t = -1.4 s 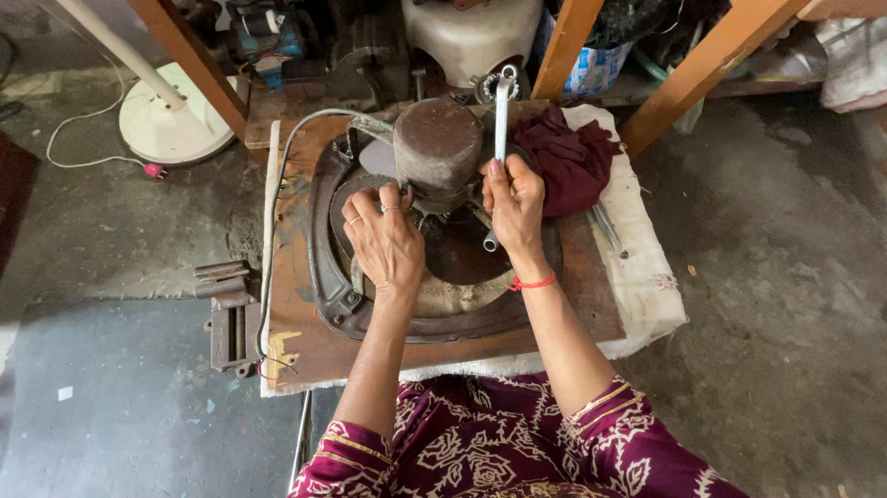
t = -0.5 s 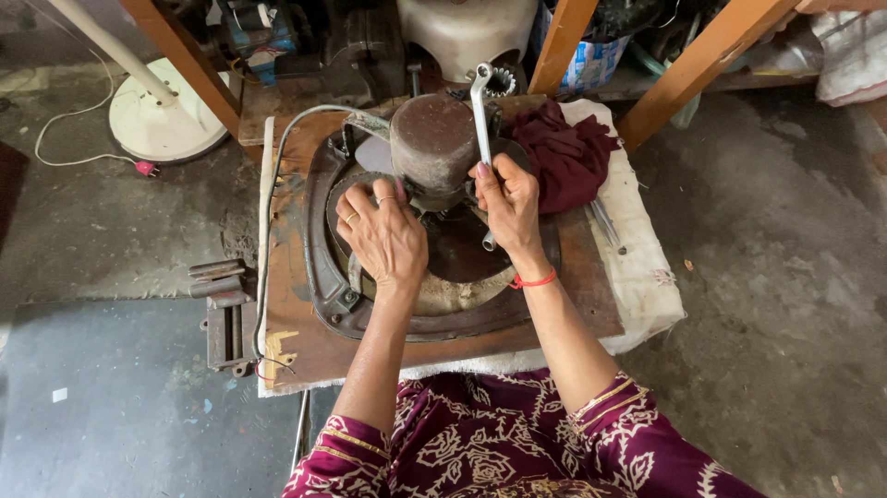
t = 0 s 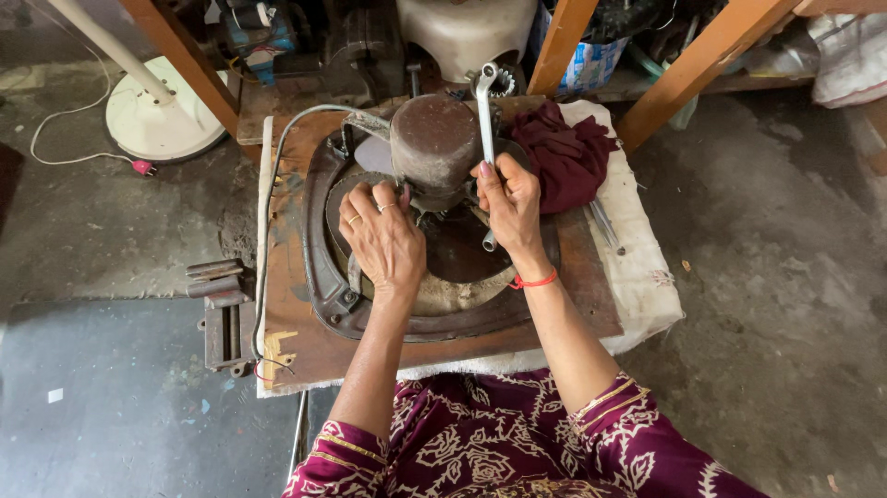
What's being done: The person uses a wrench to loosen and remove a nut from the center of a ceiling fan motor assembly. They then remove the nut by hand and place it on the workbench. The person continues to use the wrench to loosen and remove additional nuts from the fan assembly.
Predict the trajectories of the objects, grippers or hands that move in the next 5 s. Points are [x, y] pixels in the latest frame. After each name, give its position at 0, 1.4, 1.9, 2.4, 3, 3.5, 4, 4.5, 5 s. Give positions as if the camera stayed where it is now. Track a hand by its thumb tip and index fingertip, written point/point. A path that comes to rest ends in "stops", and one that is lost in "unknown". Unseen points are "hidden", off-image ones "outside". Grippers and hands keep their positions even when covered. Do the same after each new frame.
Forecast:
silver offset ring wrench: [488, 154] [489, 154] [490, 156] [487, 155] [487, 156] [500, 154] [529, 196] [534, 238] [534, 263]
small metal nut: hidden hidden hidden hidden [401, 186] [405, 184] [420, 231] [417, 233] hidden
left hand: [402, 195]/[389, 191] [398, 204]/[386, 192] [404, 197]/[385, 190] [404, 191]/[385, 196] [407, 197]/[386, 206] [401, 193]/[377, 215] [396, 200]/[418, 231] [355, 205]/[437, 180] [376, 215]/[452, 185]
right hand: [484, 163]/[477, 182] [484, 163]/[476, 181] [484, 164]/[477, 182] [482, 164]/[475, 183] [483, 164]/[475, 182] [495, 162]/[482, 177] [525, 205]/[531, 208] [523, 224]/[529, 219] [445, 250]/[443, 234]

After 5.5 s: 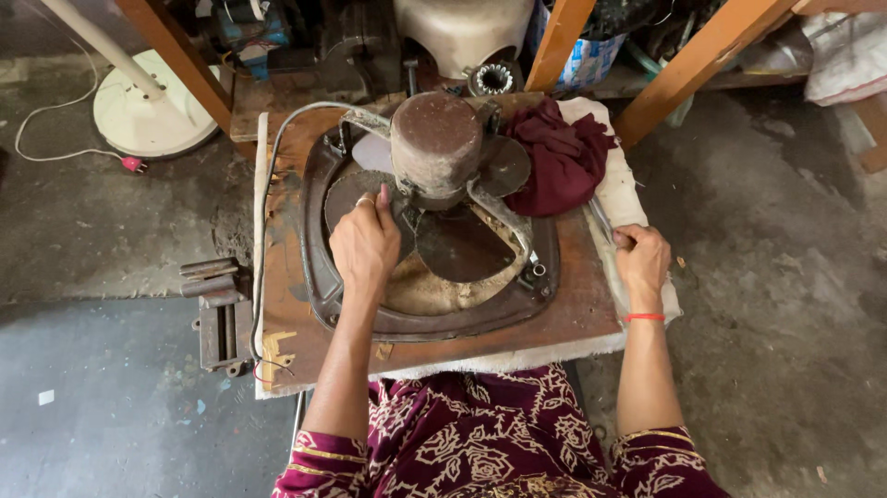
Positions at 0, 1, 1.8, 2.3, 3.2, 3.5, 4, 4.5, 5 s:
silver offset ring wrench: [532, 257] [532, 257] [552, 269] [578, 213] [543, 235] [566, 213] [566, 159] [709, 81] [782, 31]
maroon cloth: [560, 158] [560, 158] [560, 158] [560, 158] [560, 158] [560, 158] [556, 147] [629, 80] [661, 86]
left hand: [381, 190]/[377, 208] [384, 191]/[376, 218] [387, 192]/[377, 220] [356, 207]/[368, 240] [349, 211]/[360, 249] [358, 210]/[364, 239] [353, 212]/[362, 235] [353, 213]/[359, 245] [355, 214]/[359, 245]
right hand: [621, 234]/[622, 224] [606, 222]/[625, 212] [538, 247]/[523, 233] [566, 217]/[561, 220] [527, 243]/[532, 244] [555, 224]/[558, 226] [538, 172]/[559, 148] [669, 81]/[702, 95] [722, 36]/[765, 34]

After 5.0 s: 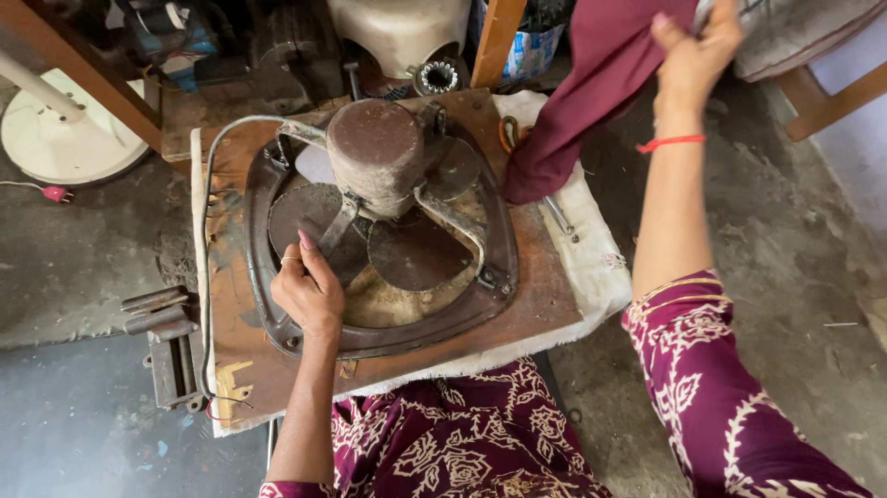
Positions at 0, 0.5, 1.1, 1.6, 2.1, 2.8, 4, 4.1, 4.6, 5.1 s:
silver offset ring wrench: [700, 17] [548, 135] [515, 196] [458, 214] [460, 212] [432, 210] [416, 124] [406, 145] [397, 146] [395, 145]
metal fan assembly on wooden board: [381, 225] [381, 225] [381, 225] [384, 234] [383, 228] [364, 227] [336, 236] stops
maroon cloth: [596, 76] [524, 138] [551, 143] stops
left hand: [302, 236]/[311, 267] [299, 237]/[313, 265] [306, 271]/[304, 271] [322, 255]/[334, 283] [353, 238]/[331, 270] [316, 247]/[313, 241] [394, 273]/[380, 266] [386, 269]/[382, 262] [340, 279]/[333, 270] [188, 213]/[225, 255]
right hand: [648, 23]/[686, 19] [526, 149]/[541, 115] [493, 202]/[491, 201] [447, 211]/[440, 226] [431, 235]/[440, 227] [406, 239]/[415, 236] [404, 131]/[413, 133] [408, 150]/[396, 140] [378, 153]/[418, 159] [368, 144]/[418, 161]

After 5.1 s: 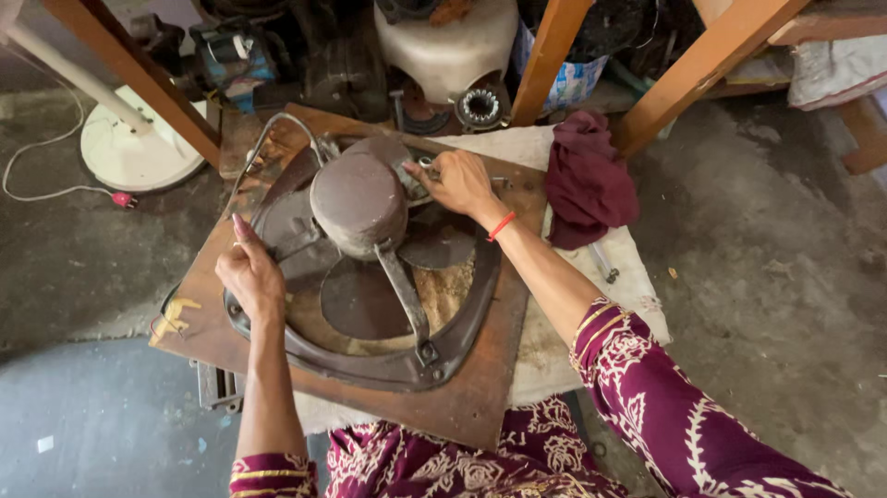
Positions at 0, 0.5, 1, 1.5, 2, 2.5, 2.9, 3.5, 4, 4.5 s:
silver offset ring wrench: [431, 169] [474, 170] [502, 235] [490, 207] [475, 246] [449, 229] [472, 225] [462, 177] [484, 145] [476, 153]
metal fan assembly on wooden board: [364, 255] [341, 228] [400, 235] [393, 234] stops
left hand: [239, 223]/[268, 263] [184, 116]/[205, 184] [322, 109]/[298, 151] [297, 134]/[276, 139] [471, 294]/[467, 280] [443, 276]/[447, 267] [404, 264]/[412, 258] [372, 170]/[357, 141] stops
right hand: [406, 167]/[452, 184] [421, 147]/[459, 181] [464, 200]/[479, 228] [470, 199]/[483, 213] [471, 196]/[422, 215] [441, 252]/[429, 251] [471, 226]/[456, 240] [462, 174]/[447, 182] [474, 140]/[477, 134] [468, 139]/[476, 129]

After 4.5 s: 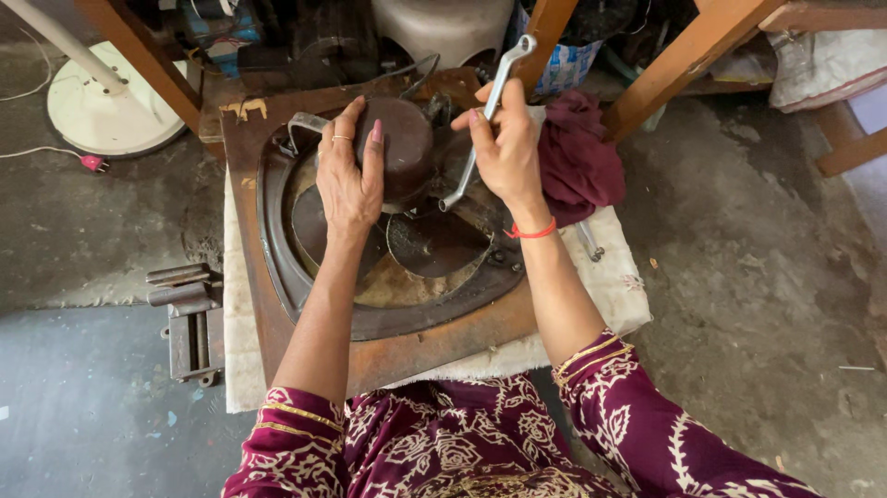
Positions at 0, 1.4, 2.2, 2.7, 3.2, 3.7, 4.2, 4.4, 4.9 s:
silver offset ring wrench: [482, 125] [485, 151] [501, 142] [501, 132] [494, 149] [499, 122] [494, 114] [491, 113] [499, 137]
left hand: [375, 130]/[359, 98] [376, 128]/[360, 97] [377, 131]/[359, 99] [379, 128]/[361, 97] [377, 130]/[357, 98] [381, 130]/[357, 98] [432, 163]/[358, 100] [400, 140]/[358, 100] [396, 138]/[358, 101]
right hand: [475, 109]/[484, 99] [502, 124]/[495, 132] [532, 103]/[517, 114] [531, 90]/[516, 103] [525, 113]/[511, 120] [532, 87]/[512, 106] [522, 75]/[498, 99] [517, 65]/[494, 96] [532, 113]/[503, 152]

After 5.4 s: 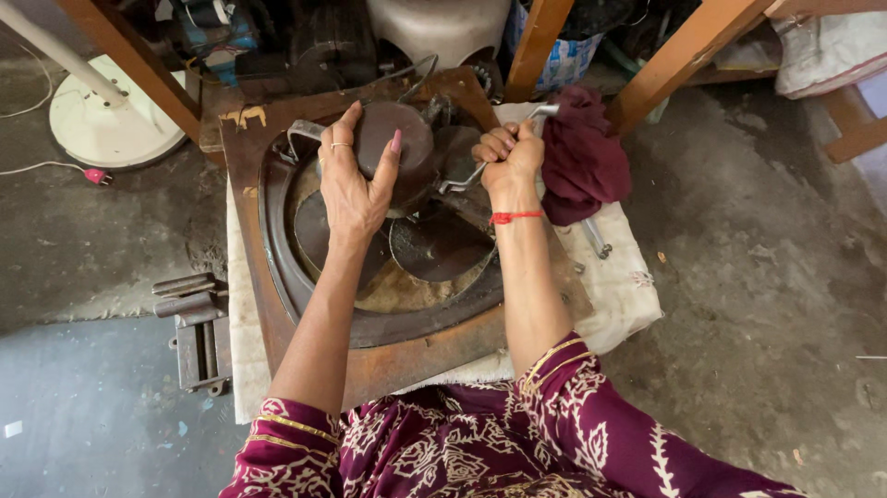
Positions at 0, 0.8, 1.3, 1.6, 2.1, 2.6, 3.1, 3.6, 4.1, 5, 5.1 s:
silver offset ring wrench: [499, 152] [491, 133] [380, 219] [393, 233] [391, 260] [516, 131] [497, 151] [494, 153] [491, 143] [489, 117] [488, 115]
right hand: [535, 116]/[514, 131] [524, 79]/[501, 104] [359, 227]/[384, 225] [376, 243]/[403, 238] [368, 292]/[405, 277] [562, 84]/[532, 110] [538, 114]/[515, 129] [535, 117]/[511, 132] [531, 104]/[506, 121] [523, 68]/[493, 100] [523, 66]/[493, 100]

